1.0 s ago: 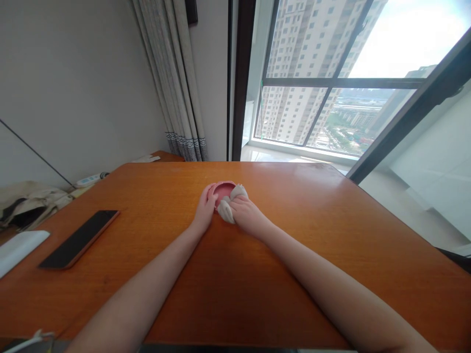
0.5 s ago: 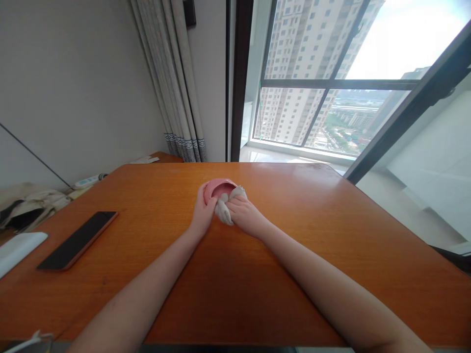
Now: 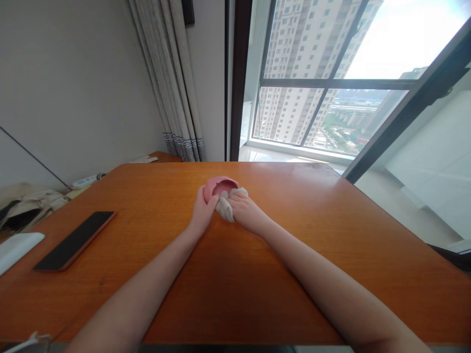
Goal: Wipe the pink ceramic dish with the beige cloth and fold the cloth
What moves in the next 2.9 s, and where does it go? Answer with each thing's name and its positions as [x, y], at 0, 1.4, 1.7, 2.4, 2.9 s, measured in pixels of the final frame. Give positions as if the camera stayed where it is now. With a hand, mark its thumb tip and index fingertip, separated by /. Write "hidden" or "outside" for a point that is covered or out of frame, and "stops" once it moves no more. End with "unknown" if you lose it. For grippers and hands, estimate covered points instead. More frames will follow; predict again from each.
beige cloth: [228, 205] [228, 211] [225, 212] [229, 214] [229, 212]

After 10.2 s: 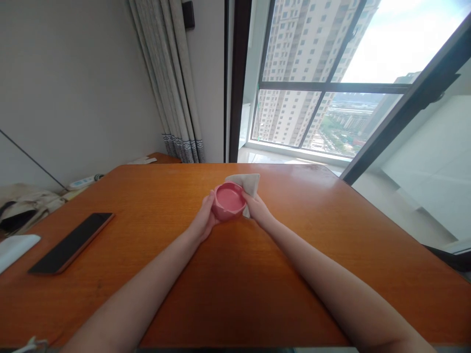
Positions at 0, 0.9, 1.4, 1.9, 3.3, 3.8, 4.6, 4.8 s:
pink ceramic dish: [229, 201] [223, 199] [223, 197] [227, 197] [224, 205] [223, 200] [207, 198] [202, 195]
beige cloth: [247, 187] [246, 200] [247, 192] [249, 190] [244, 193] [245, 200] [229, 212] [226, 220]
left hand: [216, 193]/[221, 192] [219, 196]/[213, 192] [216, 193]/[221, 191] [216, 193]/[222, 191] [218, 199]/[220, 196] [215, 197]/[215, 195] [200, 197]/[203, 195] [196, 195]/[199, 192]
right hand: [238, 190]/[235, 184] [236, 195]/[233, 193] [237, 192]/[235, 188] [239, 192]/[237, 184] [243, 189]/[236, 191] [240, 193]/[233, 193] [229, 199]/[225, 200] [231, 201]/[234, 207]

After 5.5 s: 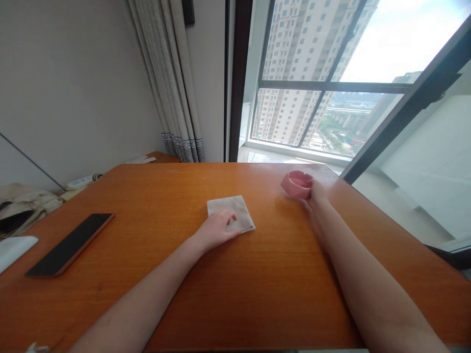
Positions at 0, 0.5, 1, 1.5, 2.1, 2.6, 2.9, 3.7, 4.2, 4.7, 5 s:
pink ceramic dish: [297, 185] [301, 189] [305, 192] stops
beige cloth: [231, 214] [232, 215] [233, 215] [217, 212] [222, 218] [221, 218] [224, 217] [204, 207] [211, 207] [219, 211] [274, 231]
left hand: [240, 232]/[237, 224] [238, 235]/[237, 224] [235, 222]/[233, 225] [191, 195]/[195, 195] [197, 203]/[194, 207] [197, 196]/[195, 191] [209, 207]/[208, 196] [178, 195]/[176, 186] [229, 213]/[233, 209] [212, 207]/[211, 196] [235, 232]/[237, 212]

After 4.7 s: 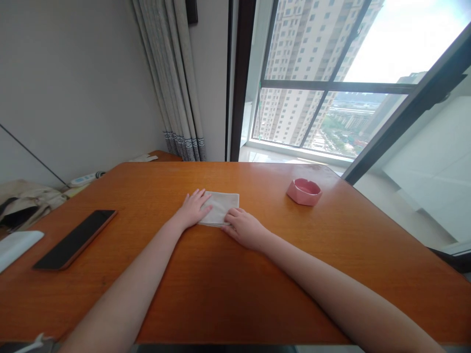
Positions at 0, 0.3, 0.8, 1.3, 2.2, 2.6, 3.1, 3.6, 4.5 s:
pink ceramic dish: [304, 192] [304, 192] [304, 192] [304, 192] [302, 191] [280, 191] [234, 201] [157, 189] [158, 192]
beige cloth: [219, 209] [272, 229] [327, 239] [343, 238] [343, 238] [343, 238] [343, 238] [329, 241] [219, 235]
left hand: [212, 205]/[211, 195] [235, 230]/[236, 211] [239, 226]/[241, 215] [237, 214]/[240, 213] [241, 216]/[242, 216] [243, 210]/[242, 201] [232, 215]/[226, 212] [169, 195]/[161, 195] [263, 245]/[262, 225]
right hand: [223, 230]/[224, 226] [296, 242]/[285, 237] [330, 236]/[308, 224] [236, 211]/[228, 205] [296, 195]/[301, 193] [276, 201]/[282, 202] [249, 218]/[246, 205] [308, 212]/[307, 206] [261, 204]/[258, 197]

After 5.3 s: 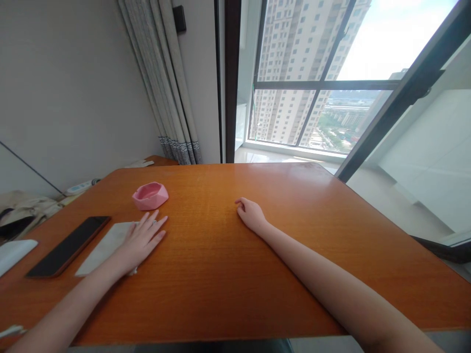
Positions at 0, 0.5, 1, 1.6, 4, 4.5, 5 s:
pink ceramic dish: [150, 196] [150, 196] [150, 196] [149, 195] [225, 203] [228, 204] hidden
beige cloth: [110, 249] [113, 248] [113, 248] [113, 248] [159, 223] [255, 165] [224, 204]
left hand: [164, 231]/[167, 218] [232, 208]/[235, 198] [231, 207]/[234, 200] [170, 198]/[162, 185] [158, 212]/[154, 197] [220, 188]/[215, 181] unknown
right hand: [241, 208]/[235, 204] [233, 202]/[228, 198] [232, 203]/[227, 201] [236, 200]/[233, 189] [236, 191]/[233, 184] [246, 178]/[242, 174] [227, 215]/[227, 216]

